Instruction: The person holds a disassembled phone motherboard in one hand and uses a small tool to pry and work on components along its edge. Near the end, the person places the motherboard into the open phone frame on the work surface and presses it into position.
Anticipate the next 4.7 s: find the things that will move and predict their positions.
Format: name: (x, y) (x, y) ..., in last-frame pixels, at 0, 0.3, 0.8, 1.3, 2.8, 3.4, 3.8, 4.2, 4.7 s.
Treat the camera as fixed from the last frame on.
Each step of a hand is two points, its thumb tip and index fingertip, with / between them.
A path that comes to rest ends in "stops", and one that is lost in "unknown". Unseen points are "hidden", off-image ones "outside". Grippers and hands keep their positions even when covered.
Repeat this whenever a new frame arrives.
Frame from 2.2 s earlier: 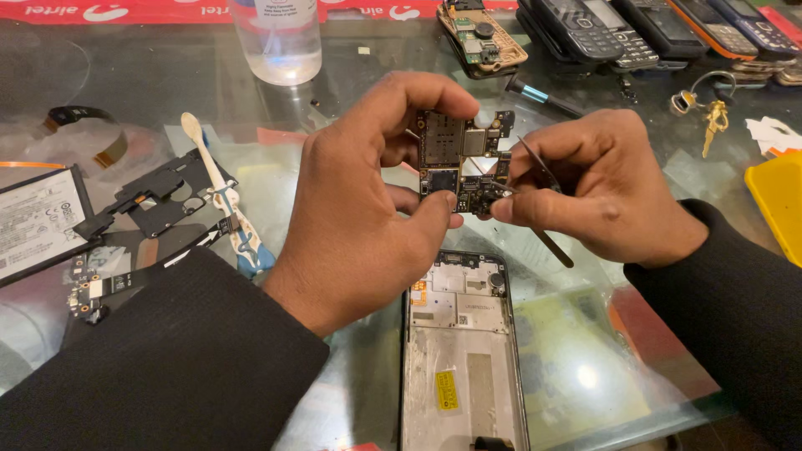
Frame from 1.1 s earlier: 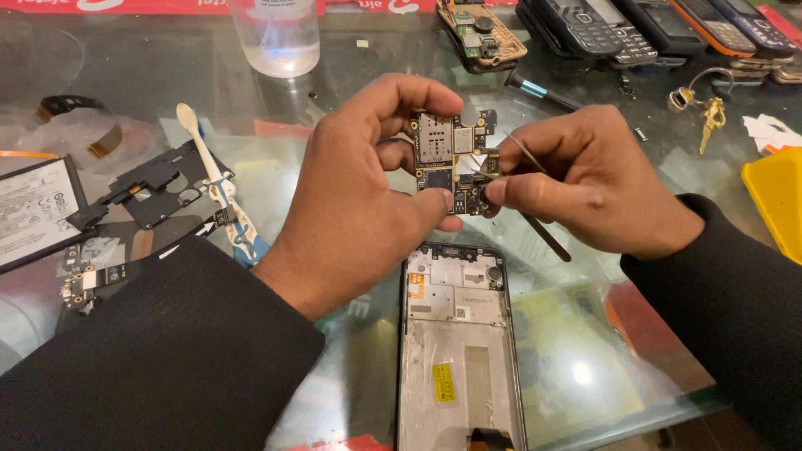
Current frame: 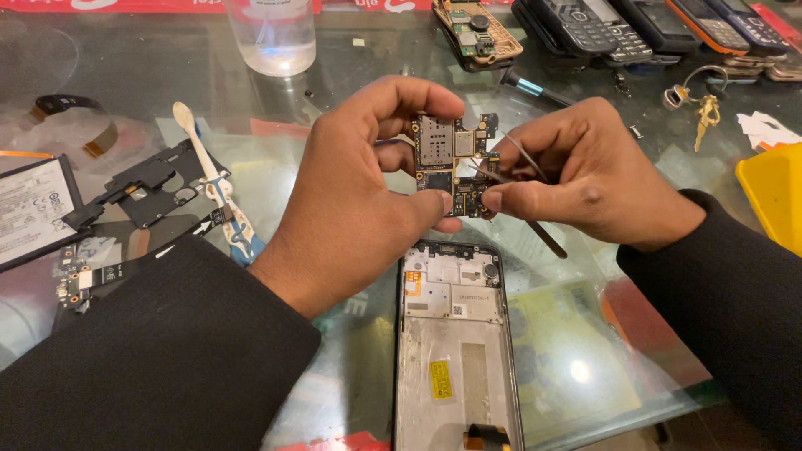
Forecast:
phone motherboard: (455, 165) (451, 164) (447, 167) (442, 174) (429, 165) (434, 168) (423, 167) stops
metal tweezers: (530, 160) (523, 156) (524, 173) (508, 139) (486, 188) (497, 187) (488, 184) (480, 184) (495, 188)
left hand: (446, 196)/(462, 115) (445, 195)/(457, 114) (435, 197)/(451, 119) (460, 218)/(449, 127) (450, 207)/(471, 123) (447, 210)/(468, 131) (440, 199)/(446, 126) (439, 190)/(444, 129) (440, 202)/(446, 130)
right hand: (494, 203)/(493, 198) (512, 171)/(491, 186) (541, 144)/(493, 158) (519, 125)/(487, 137) (484, 198)/(486, 180) (483, 203)/(497, 191) (486, 198)/(488, 182) (492, 191)/(482, 174) (488, 194)/(483, 175)

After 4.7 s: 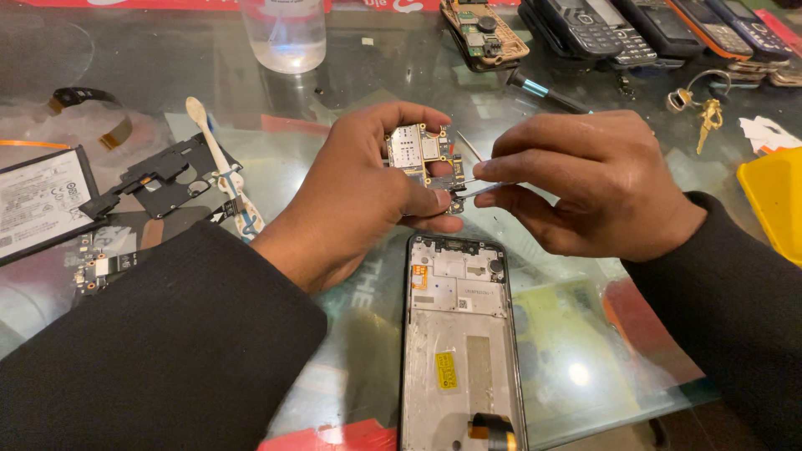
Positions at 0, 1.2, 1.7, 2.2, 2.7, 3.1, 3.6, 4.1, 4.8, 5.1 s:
phone motherboard: (426, 168) (435, 173) (431, 170) (430, 172) (419, 160) (400, 140) (401, 141) (402, 141) (424, 156) (427, 158)
metal tweezers: (499, 187) (509, 188) (491, 186) (520, 178) (520, 194) (513, 186) (514, 202) (507, 189) (500, 179) (494, 179)
left hand: (445, 200)/(452, 129) (454, 204)/(466, 134) (442, 199)/(453, 133) (447, 204)/(458, 134) (437, 190)/(444, 119) (422, 170)/(422, 89) (423, 174)/(423, 95) (426, 174)/(429, 96) (449, 189)/(457, 112) (447, 192)/(460, 117)
right hand: (492, 193)/(487, 174) (486, 201)/(500, 194) (487, 197)/(494, 183) (488, 189)/(501, 184) (485, 214)/(497, 205) (486, 203)/(490, 191) (486, 230)/(476, 199) (480, 205)/(480, 179) (483, 189)/(482, 165) (482, 188)/(484, 172)

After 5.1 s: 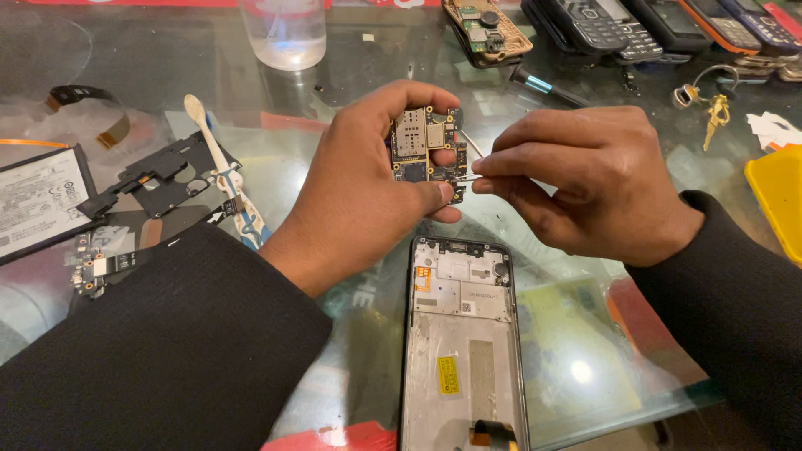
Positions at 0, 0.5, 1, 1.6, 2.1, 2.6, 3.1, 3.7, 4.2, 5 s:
metal tweezers: (496, 177) (513, 176) (511, 185) (512, 183) (514, 175) (518, 177) (513, 185) (528, 173) (531, 168) (527, 163)
left hand: (448, 190)/(461, 114) (449, 193)/(466, 115) (448, 194)/(467, 119) (446, 195)/(466, 118) (457, 203)/(468, 125) (453, 198)/(463, 122) (461, 203)/(475, 126) (450, 192)/(459, 115) (447, 178)/(448, 107) (450, 174)/(441, 112)
right hand: (484, 186)/(486, 170) (480, 189)/(487, 178) (487, 207)/(484, 173) (490, 210)/(486, 174) (490, 191)/(493, 170) (489, 187)/(496, 179) (493, 193)/(494, 198) (495, 180)/(495, 174) (508, 180)/(501, 168) (494, 172)/(497, 157)

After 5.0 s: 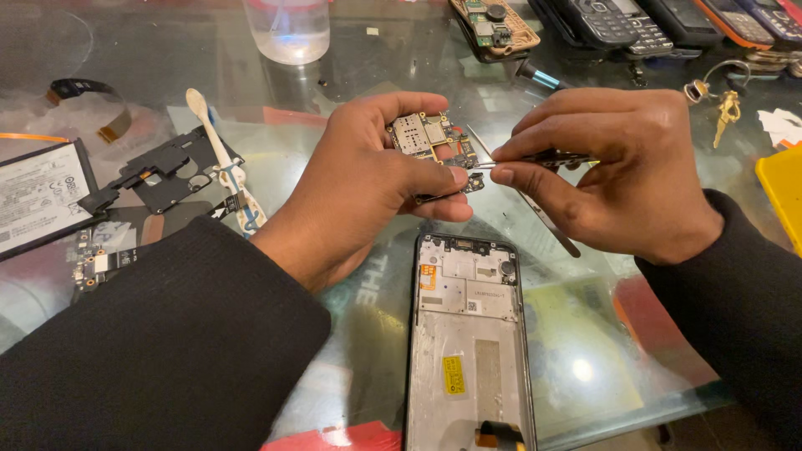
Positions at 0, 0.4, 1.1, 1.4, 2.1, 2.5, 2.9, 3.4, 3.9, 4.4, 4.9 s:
metal tweezers: (534, 160) (528, 168) (535, 166) (534, 172) (536, 163) (530, 169) (532, 170) (521, 176) (525, 169) (519, 176) (530, 179)
left hand: (456, 171)/(446, 108) (461, 177)/(453, 112) (465, 184)/(462, 109) (465, 187)/(468, 112) (456, 184)/(455, 100) (456, 186)/(459, 100) (455, 190)/(464, 104) (456, 191)/(467, 107) (452, 190)/(462, 109) (453, 194)/(465, 116) (457, 193)/(472, 114)
right hand: (500, 169)/(503, 153) (501, 176)/(503, 159) (503, 178)/(504, 171) (508, 167)/(506, 180) (509, 173)/(511, 158) (504, 192)/(506, 165) (503, 190)/(506, 170) (506, 189)/(500, 174) (504, 185)/(504, 170) (497, 193)/(497, 172) (497, 200)/(491, 177)

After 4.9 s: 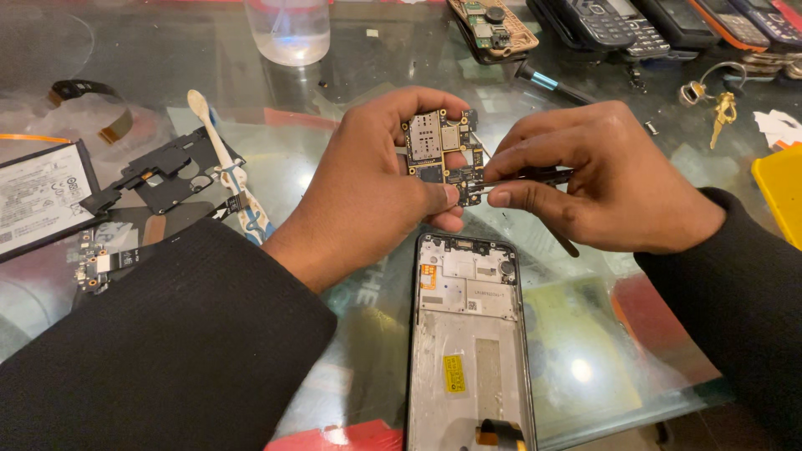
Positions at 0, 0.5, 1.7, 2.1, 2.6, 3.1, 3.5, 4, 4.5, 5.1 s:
metal tweezers: (529, 179) (528, 181) (526, 182) (500, 185) (505, 177) (503, 182) (501, 183) (521, 187) (519, 179) (515, 191)
left hand: (456, 193)/(471, 115) (453, 195)/(467, 118) (451, 196)/(467, 122) (443, 189)/(457, 116) (441, 183)/(453, 112) (440, 189)/(454, 116) (438, 187)/(456, 116) (451, 191)/(476, 118) (430, 182)/(453, 114) (430, 188)/(453, 117)
right hand: (497, 201)/(491, 177) (499, 201)/(492, 185) (497, 202)/(491, 186) (499, 196)/(488, 175) (498, 186)/(494, 174) (492, 195)/(490, 178) (496, 193)/(497, 185) (492, 193)/(498, 220) (494, 194)/(487, 181) (500, 208)/(492, 183)

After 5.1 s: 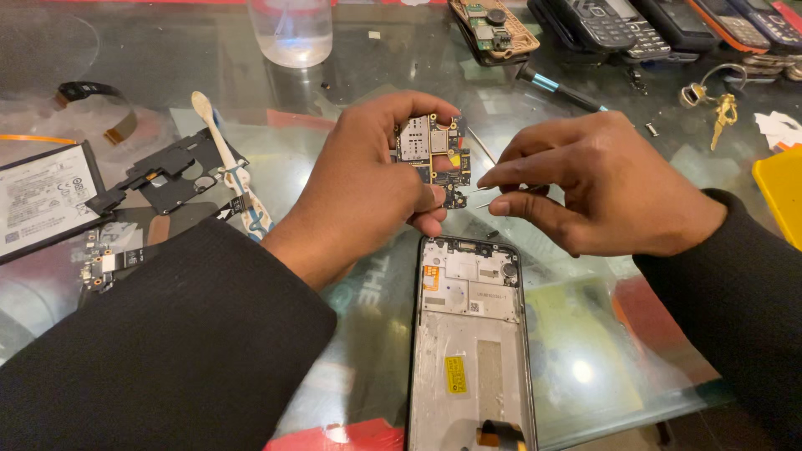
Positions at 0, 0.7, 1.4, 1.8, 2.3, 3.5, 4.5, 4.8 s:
metal tweezers: (516, 192) (513, 180) (531, 155) (518, 168) (512, 172) (519, 169) (499, 177) (507, 175)
left hand: (431, 188)/(455, 118) (440, 188)/(457, 121) (429, 179)/(450, 107) (442, 185)/(455, 111) (448, 187)/(461, 116) stops
right hand: (501, 209)/(494, 184) (491, 192)/(484, 167) (497, 173)/(491, 143) (494, 181)/(488, 153) (495, 184)/(498, 164) (498, 181)/(505, 159) (493, 188)/(496, 169) (488, 188)/(494, 175)

